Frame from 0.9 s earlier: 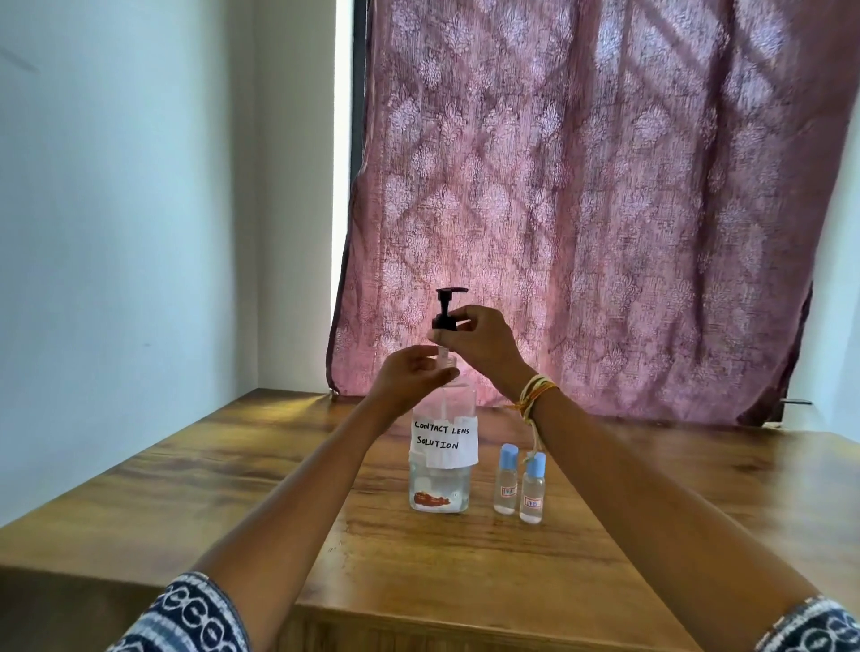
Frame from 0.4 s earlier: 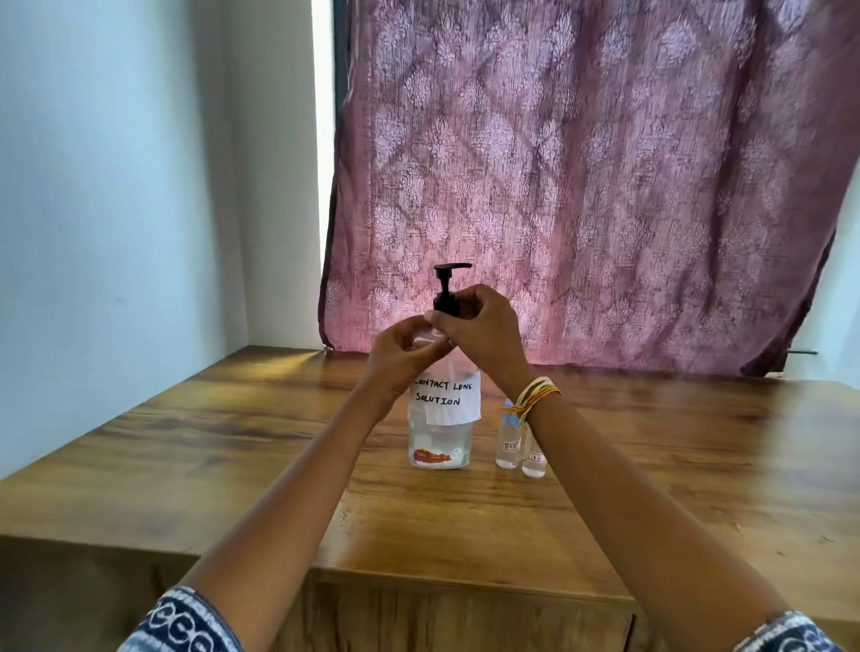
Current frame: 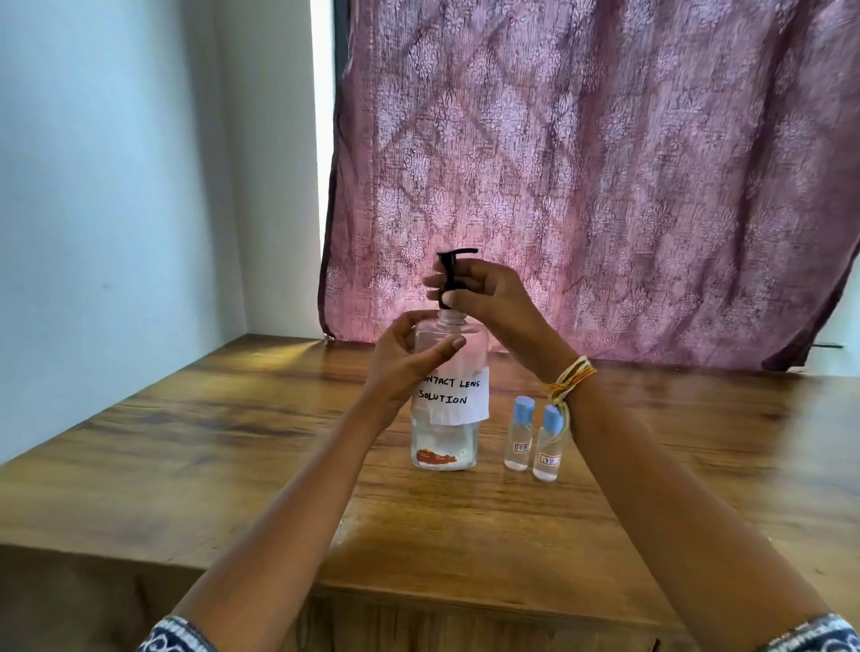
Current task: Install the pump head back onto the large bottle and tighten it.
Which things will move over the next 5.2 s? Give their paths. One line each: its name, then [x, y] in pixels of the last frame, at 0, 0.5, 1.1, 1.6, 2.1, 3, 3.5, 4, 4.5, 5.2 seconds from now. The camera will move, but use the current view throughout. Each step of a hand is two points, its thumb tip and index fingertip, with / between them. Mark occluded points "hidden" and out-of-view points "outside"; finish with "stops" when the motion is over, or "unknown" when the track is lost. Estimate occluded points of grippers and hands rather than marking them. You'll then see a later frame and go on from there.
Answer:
left hand: [464, 348]/[444, 324] [461, 354]/[439, 324] [458, 357]/[438, 324] [453, 356]/[439, 320] [458, 350]/[441, 319] [459, 351]/[438, 319] [452, 355]/[440, 324] [455, 354]/[440, 326] [453, 380]/[443, 351] [445, 459]/[418, 410]
right hand: [444, 302]/[438, 274] [426, 303]/[432, 281] [433, 303]/[433, 276] [416, 298]/[439, 281] [447, 311]/[434, 278] [453, 311]/[427, 287] [443, 309]/[421, 285] [436, 315]/[431, 291] [464, 333]/[480, 303] [513, 468]/[521, 444]

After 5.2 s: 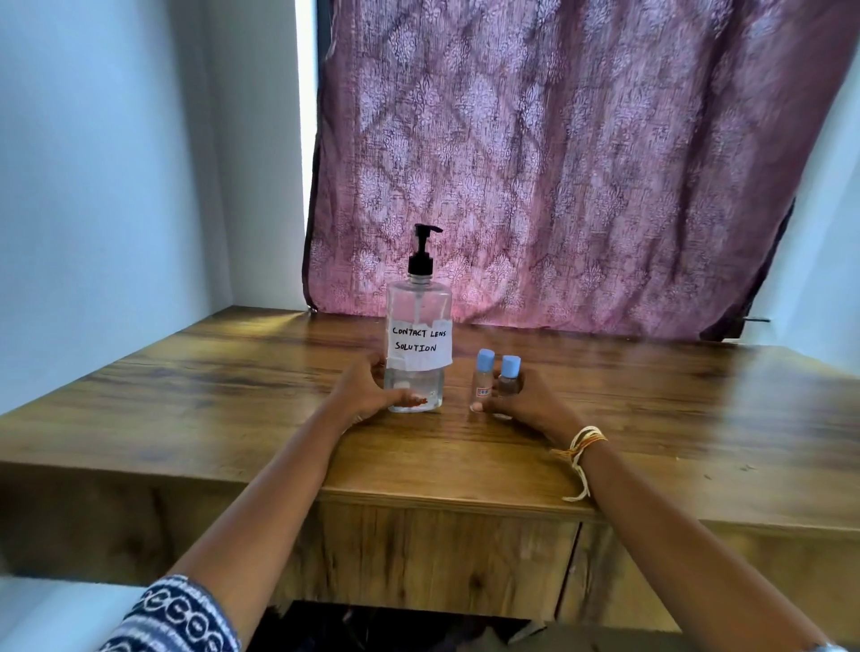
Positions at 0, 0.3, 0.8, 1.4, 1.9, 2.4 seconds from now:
black pump head: [422, 251] [428, 250] [439, 240] [441, 232] stops
large clear labeled solution bottle: [417, 344] [424, 341] [434, 312] [436, 295] stops
small blue-capped bottle: [482, 380] [480, 375] [476, 335] [464, 317] stops
small blue-capped bottle: [508, 386] [505, 379] [495, 337] [480, 317] stops
left hand: [418, 402]/[396, 364] [426, 393]/[405, 361] [435, 349]/[422, 325] [435, 330]/[429, 313] [433, 337]/[422, 312] [435, 340]/[421, 311]
right hand: [476, 408]/[484, 390] [476, 401]/[482, 389] [472, 352]/[477, 343] [460, 332]/[464, 321] [483, 336]/[482, 324] [478, 336]/[477, 325]

